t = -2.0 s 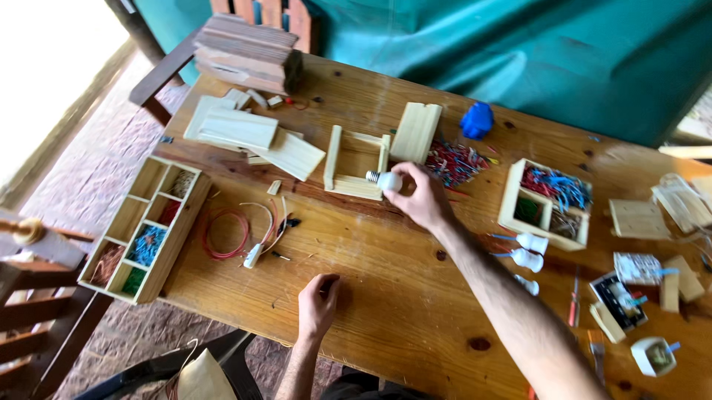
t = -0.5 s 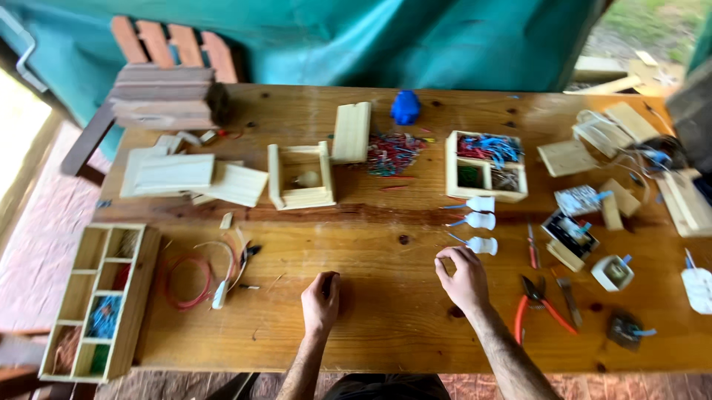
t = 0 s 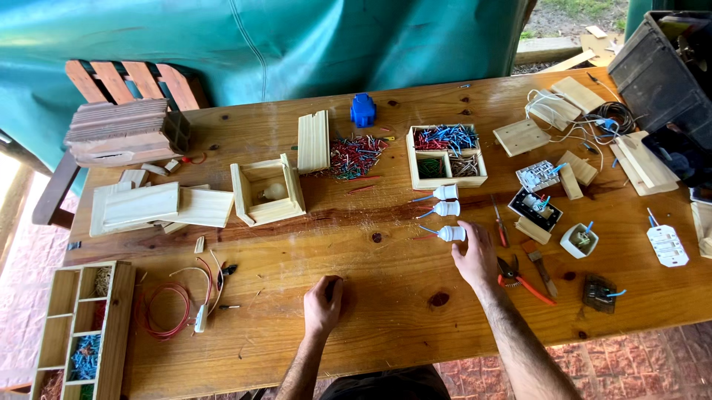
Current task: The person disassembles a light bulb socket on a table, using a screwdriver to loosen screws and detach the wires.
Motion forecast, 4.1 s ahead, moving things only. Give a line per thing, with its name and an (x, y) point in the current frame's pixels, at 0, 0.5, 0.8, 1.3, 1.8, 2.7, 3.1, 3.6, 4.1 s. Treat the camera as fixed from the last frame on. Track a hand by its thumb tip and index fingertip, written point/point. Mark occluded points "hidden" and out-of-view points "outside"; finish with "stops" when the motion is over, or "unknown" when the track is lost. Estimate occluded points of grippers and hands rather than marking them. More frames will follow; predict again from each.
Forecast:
bulb socket with red and blue wires: (452, 233) (396, 264) (369, 278) (364, 285) (363, 283) (354, 282) stops
left hand: (339, 282)/(341, 282) (367, 280)/(356, 262) (364, 278)/(362, 267) (376, 294)/(369, 269) (375, 289)/(365, 276) (361, 276)/(360, 273) stops
right hand: (454, 244)/(459, 220) (400, 276)/(402, 258) (371, 286)/(372, 269) (373, 280)/(367, 286) (373, 281)/(364, 281) (362, 280)/(359, 272) (362, 295)/(363, 268) (365, 290)/(364, 269) (364, 284)/(361, 273)

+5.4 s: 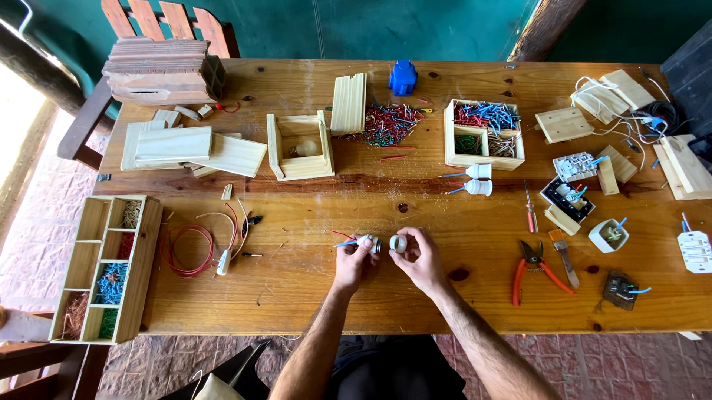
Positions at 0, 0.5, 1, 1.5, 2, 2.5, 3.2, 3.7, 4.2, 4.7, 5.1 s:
bulb socket with red and blue wires: (370, 243) (372, 242) (360, 249) (332, 252) (328, 256) (265, 281) (203, 308) (203, 313) (217, 299) (240, 287) (282, 269)
white plastic socket ring: (398, 243) (406, 236) (378, 207) (337, 195) (355, 189) (373, 182) stops
left hand: (372, 239)/(372, 243) (373, 241)/(374, 242) (363, 244)/(361, 242) (338, 248)/(334, 244) (330, 253)/(329, 249) (259, 280)/(264, 270) (189, 317)/(200, 297) (185, 322)/(196, 302) (202, 305)/(212, 288) (230, 290)/(237, 278) (283, 279)/(276, 258)
right hand: (391, 251)/(401, 231) (399, 245)/(404, 226) (370, 217)/(375, 197) (332, 208)/(335, 187) (355, 202)/(361, 183) (289, 245)/(303, 203) (279, 283)/(267, 248) (257, 388)/(243, 345) (330, 246)/(324, 213) (298, 398)/(277, 375) (306, 279)/(297, 264)

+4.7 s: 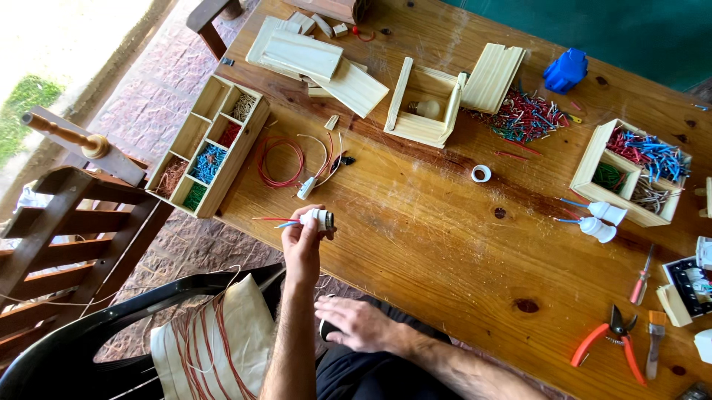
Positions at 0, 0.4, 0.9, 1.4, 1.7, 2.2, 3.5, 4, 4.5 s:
bulb socket with red and blue wires: (320, 220) (364, 221) (407, 221) (449, 209) (433, 221) (430, 233) (423, 229) (429, 225) (429, 225)
left hand: (312, 219)/(320, 210) (363, 232)/(362, 208) (400, 221)/(405, 204) (423, 220)/(422, 223) (420, 211)/(427, 197) (417, 229)/(407, 230) (423, 249)/(406, 234) (424, 250)/(411, 235) (423, 252)/(409, 246)
right hand: (327, 339)/(316, 309) (385, 242)/(381, 223) (417, 222)/(408, 217) (455, 213)/(450, 209) (438, 219)/(439, 215) (429, 245)/(433, 231) (423, 243)/(422, 218) (425, 245)/(429, 217) (427, 235)/(430, 213)

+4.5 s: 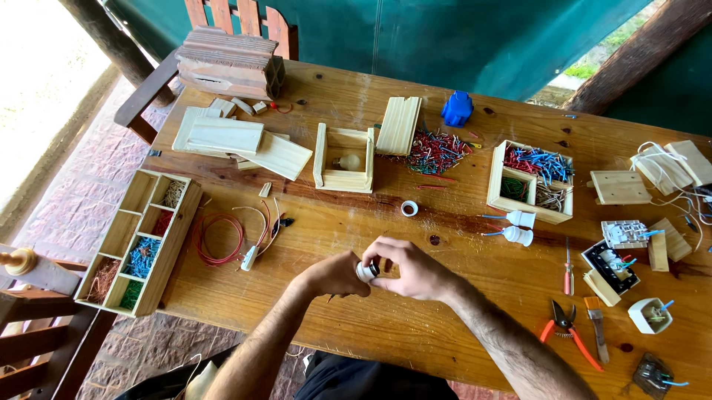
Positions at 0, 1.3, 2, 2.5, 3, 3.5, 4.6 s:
bulb socket with red and blue wires: (367, 270) (378, 258) (366, 265) (339, 266) (337, 261) (335, 265) (366, 265)
white plastic socket ring: (409, 208) (409, 208) (409, 208) (408, 211) (406, 214) (379, 218) (376, 218)
white plastic socket sleeve: hidden hidden (377, 257) (375, 202) (359, 212) stops
left hand: (369, 296)/(356, 293) (384, 278)/(367, 267) (373, 286)/(362, 278) (343, 281)/(338, 279) (344, 277)/(336, 275) (342, 278)/(335, 278) (370, 279)/(359, 258)
right hand: (364, 280)/(363, 259) (373, 271)/(376, 251) (384, 267)/(374, 251) (375, 214)/(380, 201) (399, 221)/(403, 204) (372, 230)/(370, 211) (367, 262)/(368, 257)

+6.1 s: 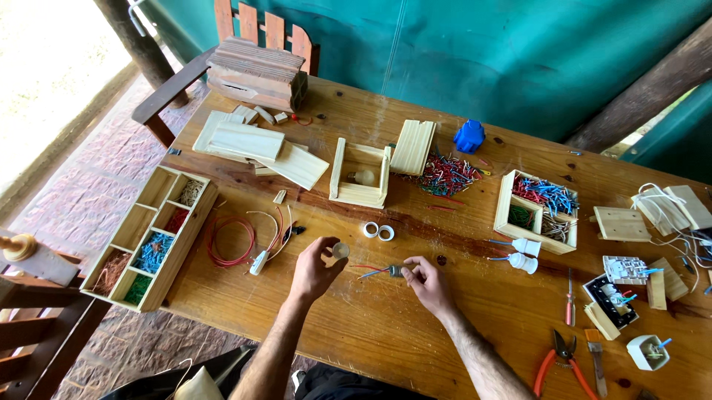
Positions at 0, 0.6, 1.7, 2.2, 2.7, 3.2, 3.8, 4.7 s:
bulb socket with red and blue wires: (396, 271) (397, 272) (397, 272) (397, 272) (396, 272) (401, 273) (427, 298) (445, 305)
white domed socket cap: (339, 250) (354, 224) (357, 226) (358, 223) (357, 226) stops
left hand: (345, 260)/(339, 239) (358, 234)/(354, 215) (358, 236)/(352, 222) (359, 236)/(354, 215) (357, 238)/(353, 214) (351, 270)/(343, 258) (430, 300)/(430, 294) (446, 310)/(442, 294)
right hand: (401, 269)/(403, 264) (402, 276)/(406, 269) (407, 276)/(406, 272) (399, 283)/(403, 265) (400, 283)/(401, 266) (404, 276)/(402, 268) (427, 304)/(419, 292) (448, 312)/(434, 305)

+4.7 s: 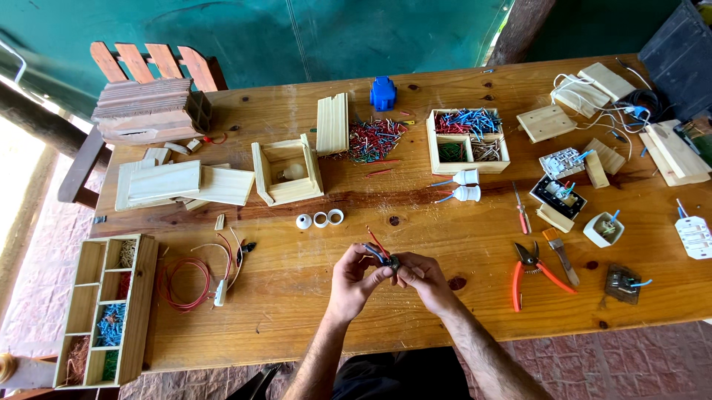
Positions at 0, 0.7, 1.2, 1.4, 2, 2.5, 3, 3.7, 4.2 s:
bulb socket with red and blue wires: (392, 262) (430, 260) (424, 244) (407, 235) (394, 241) (378, 256) (367, 255) (352, 260) (349, 267)
red-handled screwdriver: (521, 210) (521, 210) (520, 207) (514, 214) (435, 246) (419, 251) (412, 254) (400, 261) (400, 266)
left hand: (391, 267)/(383, 254) (432, 259)/(431, 257) (430, 254)/(427, 240) (414, 247)/(407, 228) (400, 248)/(395, 236) (383, 259)/(380, 250) (372, 259)/(367, 250) (357, 266)/(354, 256) (358, 273)/(355, 263)
right hand: (398, 268)/(385, 266) (467, 258)/(465, 252) (513, 226)/(524, 216) (517, 224)/(521, 216) (442, 250)/(438, 244) (427, 253)/(424, 247) (417, 256)/(415, 250) (398, 270)/(408, 259) (399, 266)/(412, 272)

